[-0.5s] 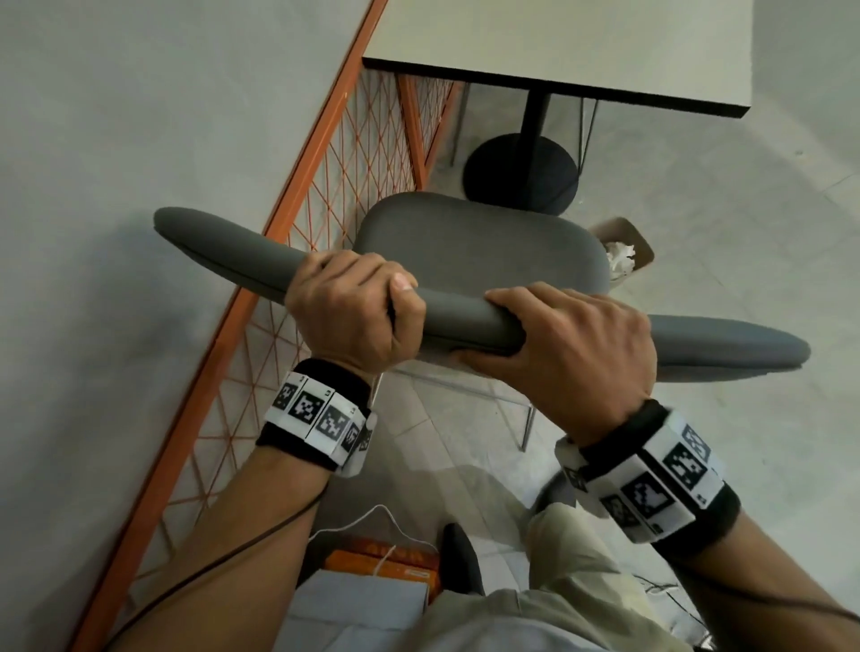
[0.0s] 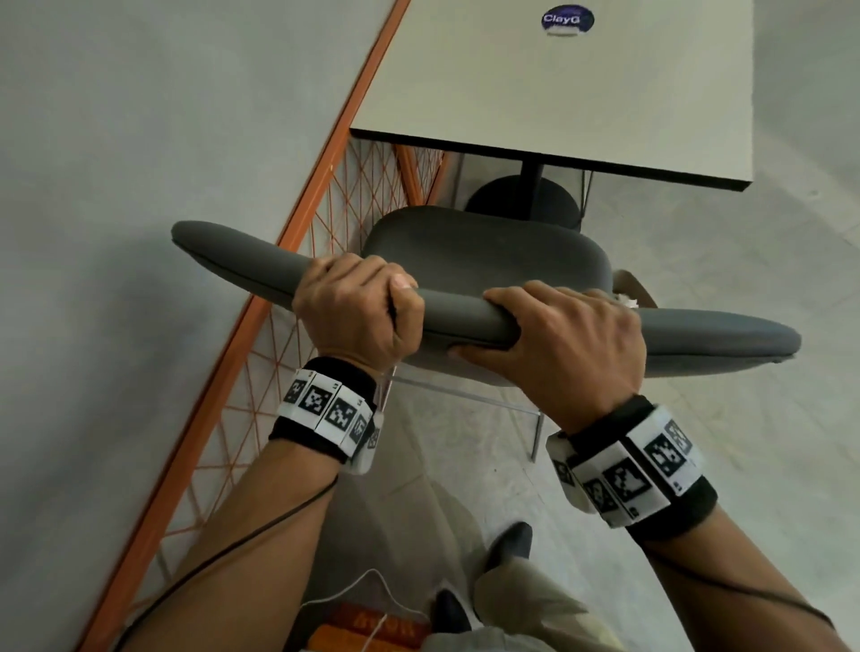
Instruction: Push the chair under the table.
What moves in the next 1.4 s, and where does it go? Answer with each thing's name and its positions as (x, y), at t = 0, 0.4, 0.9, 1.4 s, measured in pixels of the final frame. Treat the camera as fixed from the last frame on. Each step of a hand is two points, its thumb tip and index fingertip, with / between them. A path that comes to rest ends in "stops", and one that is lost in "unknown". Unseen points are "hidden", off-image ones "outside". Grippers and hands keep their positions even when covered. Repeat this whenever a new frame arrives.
gray padded chair: (473, 309) (501, 200) (496, 124) (490, 126)
left hand: (396, 272)/(402, 287) (433, 156)/(433, 183) (438, 62)/(440, 98) (445, 59)/(444, 91)
right hand: (456, 349)/(494, 314) (484, 228)/(517, 204) (481, 134)/(515, 122) (480, 120)/(513, 91)

